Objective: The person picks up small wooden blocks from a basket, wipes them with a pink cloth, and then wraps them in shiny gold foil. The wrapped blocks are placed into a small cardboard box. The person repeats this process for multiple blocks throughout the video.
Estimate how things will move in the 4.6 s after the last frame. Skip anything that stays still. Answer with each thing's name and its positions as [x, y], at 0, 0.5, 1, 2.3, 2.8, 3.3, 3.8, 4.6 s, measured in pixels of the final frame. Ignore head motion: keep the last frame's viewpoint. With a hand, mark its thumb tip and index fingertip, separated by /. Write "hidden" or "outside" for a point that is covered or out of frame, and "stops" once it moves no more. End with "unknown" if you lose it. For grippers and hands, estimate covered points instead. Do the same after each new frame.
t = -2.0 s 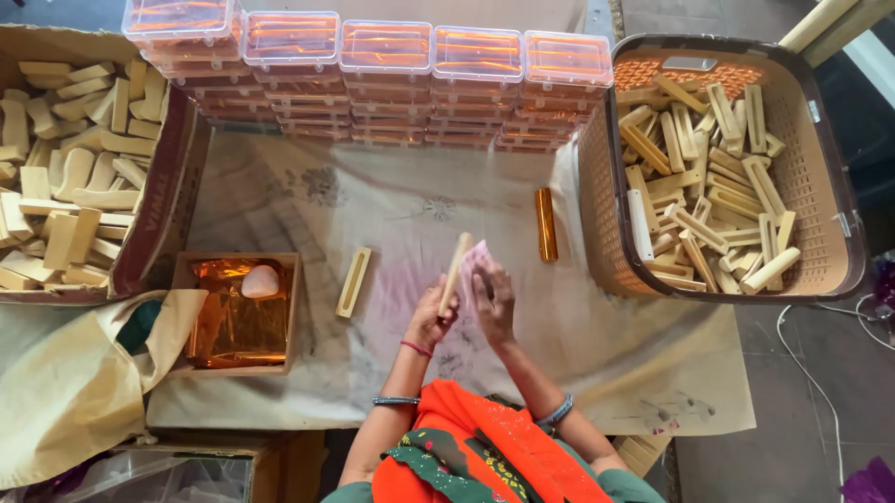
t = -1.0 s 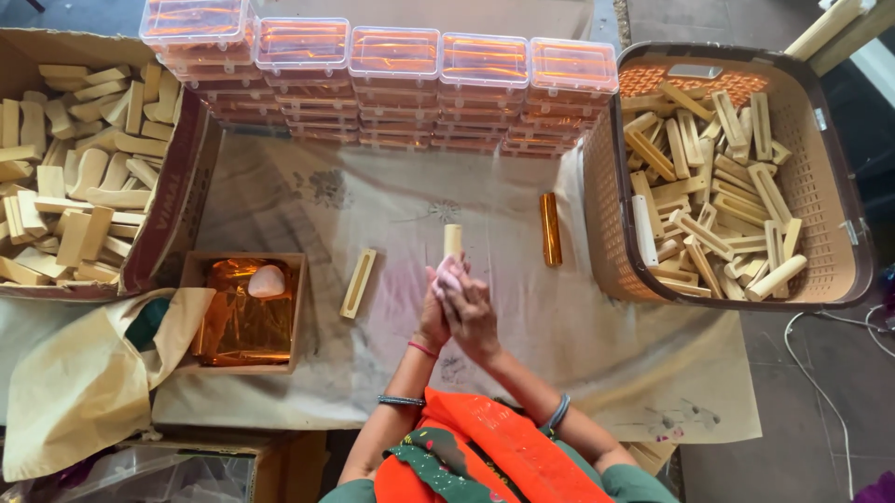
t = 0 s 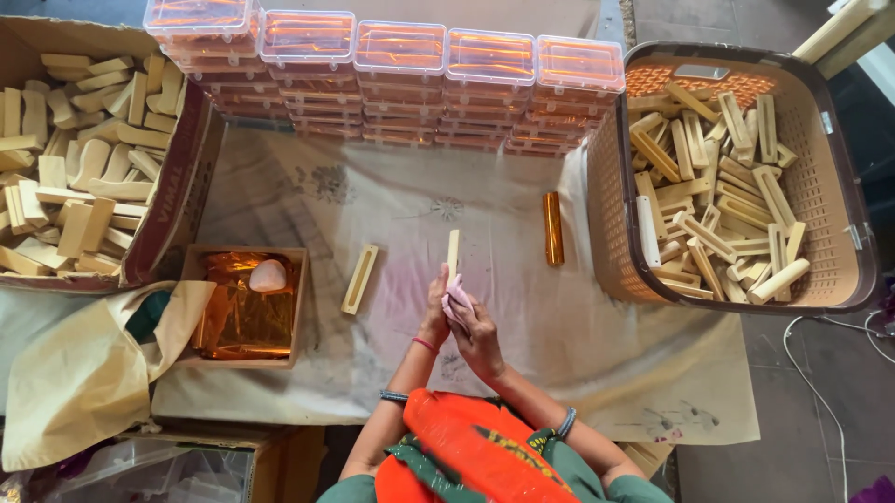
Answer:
grooved wooden block: [453, 260] [457, 279] [456, 266] [444, 266] [445, 288] [466, 298] [500, 266] [474, 268]
grooved wooden block: [359, 278] [359, 278] [359, 278] [359, 278] [359, 278] [359, 278] [367, 274] [426, 265]
pink cloth: [456, 293] [472, 254] [467, 266] [450, 299] [572, 303] [595, 325] stops
left hand: [442, 268]/[456, 279] [447, 268]/[465, 283] [450, 271]/[462, 285] [434, 271]/[446, 275] [436, 279]/[455, 282] [459, 295]/[467, 299] [393, 294]/[365, 277] [413, 270]/[399, 248]
right hand: [453, 314]/[451, 294] [463, 273]/[466, 254] [464, 289]/[459, 274] [443, 324]/[443, 310] [567, 315]/[564, 299] [525, 311]/[533, 298] [495, 278]/[506, 263] [475, 280]/[483, 265]

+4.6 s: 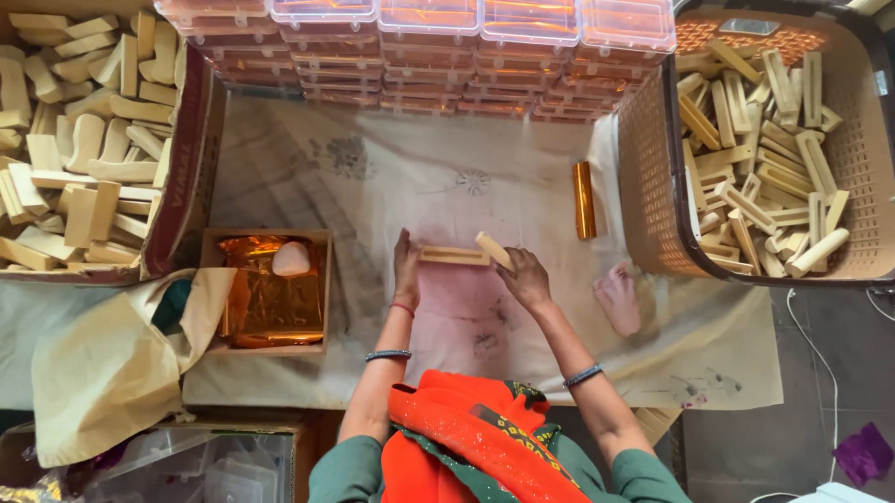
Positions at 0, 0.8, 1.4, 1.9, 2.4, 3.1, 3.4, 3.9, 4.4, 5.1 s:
grooved wooden block: [495, 251] [443, 259] [444, 260] [471, 246] [506, 243] [509, 241] [524, 243] [518, 236] [519, 238] [534, 250]
gold and silver foil sheet: [273, 293] [273, 293] [273, 293] [273, 293] [273, 293] [273, 293] [273, 293] [273, 293] [245, 295] [246, 308]
left hand: [427, 251]/[411, 226] [402, 257]/[409, 244] [403, 259]/[410, 246] [401, 262]/[405, 250] [412, 266]/[408, 250] [417, 268]/[415, 251] [417, 277]/[412, 256] [289, 302]/[271, 302] [291, 305]/[277, 297] [281, 304]/[279, 306]
right hand: [496, 264]/[504, 248] [448, 275]/[446, 252] [451, 272]/[448, 253] [475, 262]/[475, 242] [502, 254]/[511, 236] [508, 254]/[515, 235] [519, 259]/[527, 239] [506, 258]/[522, 227] [490, 255]/[506, 229] [303, 278]/[288, 262]

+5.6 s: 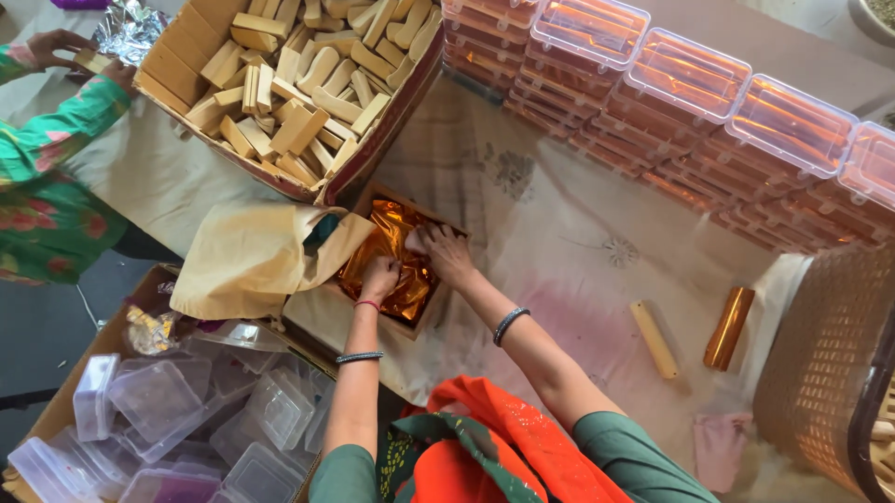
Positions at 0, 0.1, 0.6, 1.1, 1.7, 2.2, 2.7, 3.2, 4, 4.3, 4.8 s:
gold and silver foil sheet: [393, 258] [393, 258] [396, 264] [405, 265] [460, 275] [553, 333] [603, 334] [563, 350] [554, 333] [578, 339] [586, 344]
pale pink stone: [417, 242] [416, 243] [422, 249] [424, 263] [427, 279] stops
left hand: [402, 260]/[398, 269] [402, 263]/[402, 269] [398, 260]/[399, 264] [388, 254]/[397, 258] [447, 275]/[459, 269] [539, 318]/[555, 320] [552, 327]/[574, 334] [551, 328]/[567, 337] [543, 331]/[554, 325] [540, 320]/[549, 326] [579, 324]/[562, 313]
right hand: [433, 256]/[420, 225] [433, 256]/[421, 227] [427, 266]/[422, 230] [421, 296]/[412, 268] [520, 282]/[511, 273] [616, 332]/[582, 319] [640, 349]/[611, 326] [618, 363]/[606, 337] [583, 366]/[587, 340] [602, 340]/[621, 328] [601, 341]/[606, 337]

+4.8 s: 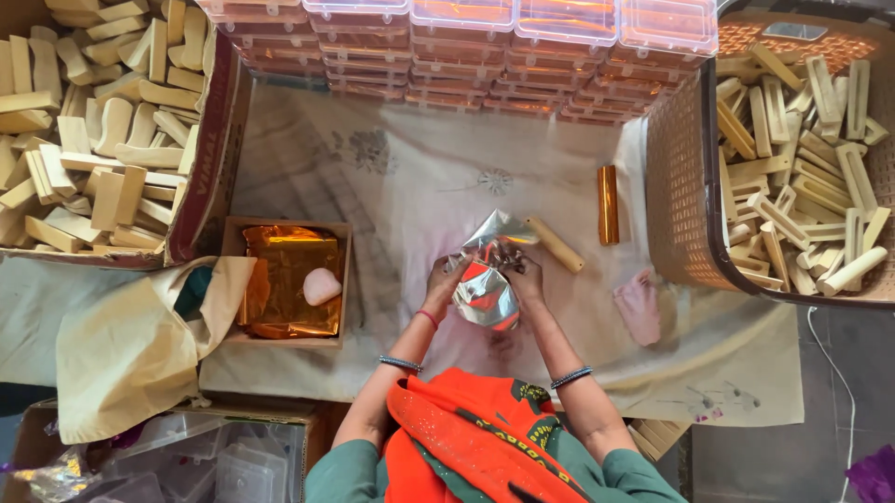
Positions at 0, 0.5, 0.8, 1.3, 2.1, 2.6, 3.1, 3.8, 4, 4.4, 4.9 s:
gold and silver foil sheet: [488, 272] [487, 265] [491, 269] [482, 263] [478, 235] [475, 238] [483, 252] [494, 258] stops
left hand: [469, 259]/[455, 256] [453, 284]/[445, 266] [456, 288]/[443, 266] [457, 276]/[444, 245] [458, 262]/[444, 236] [452, 262]/[448, 235] [454, 260]/[444, 240] [462, 252]/[442, 236] [468, 254]/[442, 241] [501, 274]/[476, 241] [482, 278]/[476, 279]
right hand: [501, 263]/[504, 257] [507, 256]/[511, 256] [505, 270]/[515, 260] [501, 275]/[498, 276] [513, 277]/[516, 268] [472, 232]/[472, 233] [493, 256]/[493, 251] [509, 297]/[509, 297] [506, 295]/[506, 298] [505, 297]/[506, 299] [512, 299]/[512, 302]

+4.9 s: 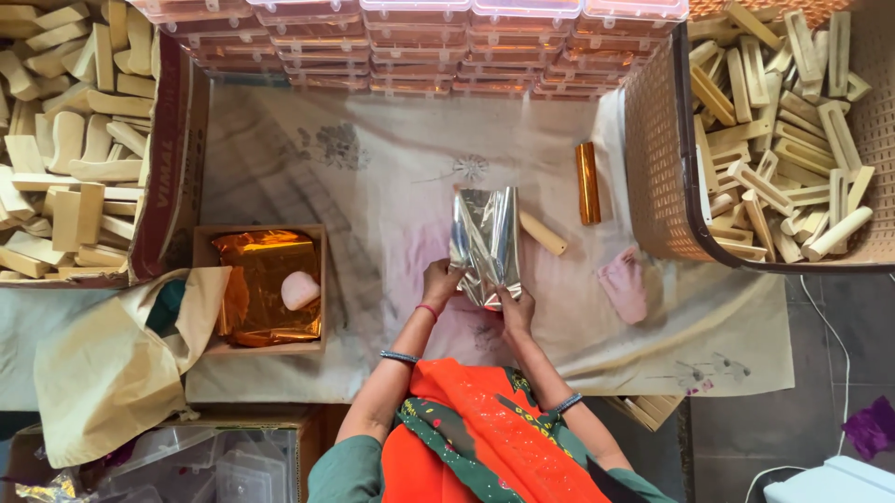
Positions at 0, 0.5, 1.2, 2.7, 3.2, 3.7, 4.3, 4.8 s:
grooved wooden block: [541, 233] [541, 233] [541, 233] [526, 215] [523, 215] [538, 222] [464, 215] [457, 212]
gold and silver foil sheet: [487, 246] [484, 236] [473, 231] [471, 254] stops
left hand: [468, 267]/[462, 268] [453, 271]/[448, 272] [472, 245]/[476, 229] [487, 270]/[476, 226] [492, 269]/[478, 225] [490, 272]/[479, 227] [491, 274]/[479, 232] [476, 267]/[466, 239]
right hand: [500, 285]/[501, 288] [461, 261]/[456, 244] [459, 260]/[463, 233] [529, 229]/[535, 212] [529, 231]/[535, 214] [538, 235]/[550, 218] [481, 229]/[478, 208] [475, 225]/[473, 206]

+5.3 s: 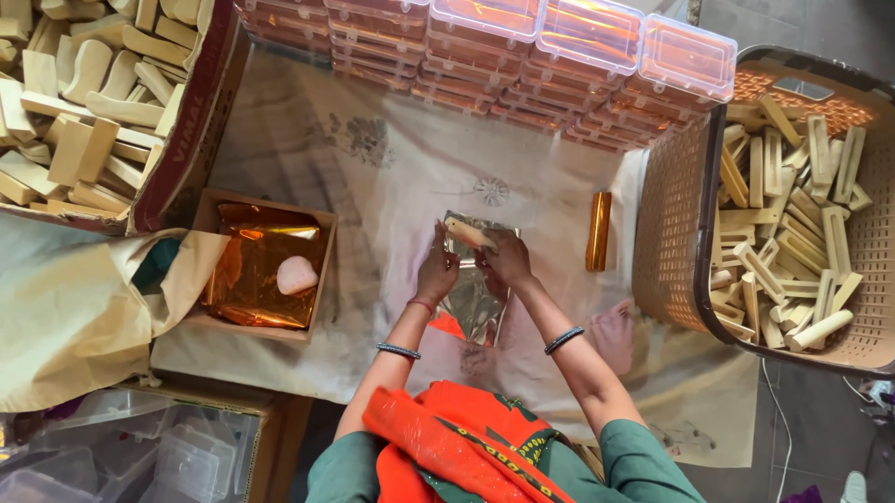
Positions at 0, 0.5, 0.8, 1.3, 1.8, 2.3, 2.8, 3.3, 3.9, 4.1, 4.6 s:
grooved wooden block: [470, 233] [469, 235] [467, 235] [468, 236] [466, 245] stops
left hand: [453, 258]/[434, 220] [453, 259]/[429, 220] [454, 258]/[430, 222] [457, 271]/[438, 229] [456, 298]/[461, 271] [449, 298]/[464, 279] [451, 297]/[462, 279] [452, 299]/[460, 278] [442, 313]/[446, 285] [439, 313]/[452, 284] [453, 277]/[454, 266]

